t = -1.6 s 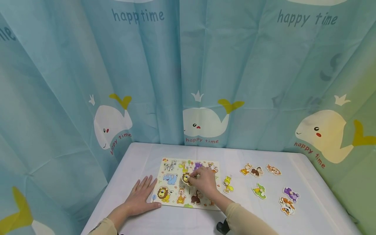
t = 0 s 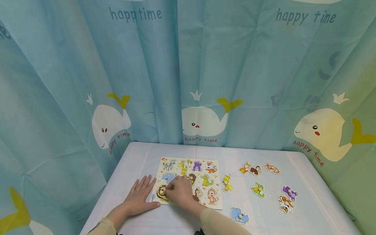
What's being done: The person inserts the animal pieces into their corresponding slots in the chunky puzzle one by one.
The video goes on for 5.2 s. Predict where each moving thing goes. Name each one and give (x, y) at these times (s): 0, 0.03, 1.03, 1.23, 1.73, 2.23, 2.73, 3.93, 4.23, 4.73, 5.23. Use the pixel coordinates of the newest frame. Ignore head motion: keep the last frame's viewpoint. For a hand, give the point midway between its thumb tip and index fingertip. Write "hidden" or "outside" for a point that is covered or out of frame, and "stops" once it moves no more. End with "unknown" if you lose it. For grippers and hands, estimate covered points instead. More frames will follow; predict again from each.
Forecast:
right hand: (165, 192) (165, 192) (162, 194) (162, 194) (162, 193) (163, 194) (162, 193) (207, 174) (218, 174) (240, 175) (251, 179)

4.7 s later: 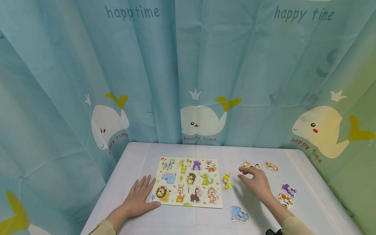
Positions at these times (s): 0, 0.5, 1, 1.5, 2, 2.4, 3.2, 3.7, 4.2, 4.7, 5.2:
green crocodile puzzle piece: (257, 188) (257, 188) (257, 188) (257, 188) (257, 187) (257, 188) (257, 188) (257, 187) (254, 183) (245, 179) (234, 176)
right hand: (239, 174) (251, 177) (256, 185) (259, 189) (261, 190) (262, 190) (260, 190) (260, 190) (257, 186) (248, 180) (237, 177)

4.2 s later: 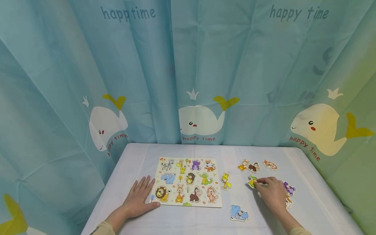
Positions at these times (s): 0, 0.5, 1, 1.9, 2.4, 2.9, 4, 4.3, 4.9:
green crocodile puzzle piece: (253, 182) (244, 178) (233, 175) (221, 174) (216, 175) (210, 177) (205, 178) stops
right hand: (256, 184) (247, 179) (236, 176) (223, 174) (217, 175) (211, 176) (207, 179) stops

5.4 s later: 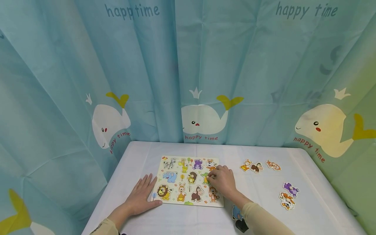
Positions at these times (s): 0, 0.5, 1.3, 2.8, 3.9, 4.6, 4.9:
right hand: (208, 179) (208, 180) (208, 180) (217, 173) (238, 169) (246, 167) (248, 168)

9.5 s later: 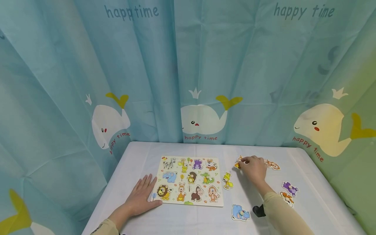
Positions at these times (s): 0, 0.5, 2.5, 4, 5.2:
orange kangaroo puzzle piece: (240, 163) (230, 163) (201, 178) (183, 190) (181, 192)
right hand: (242, 163) (231, 163) (200, 176) (183, 189) (180, 193)

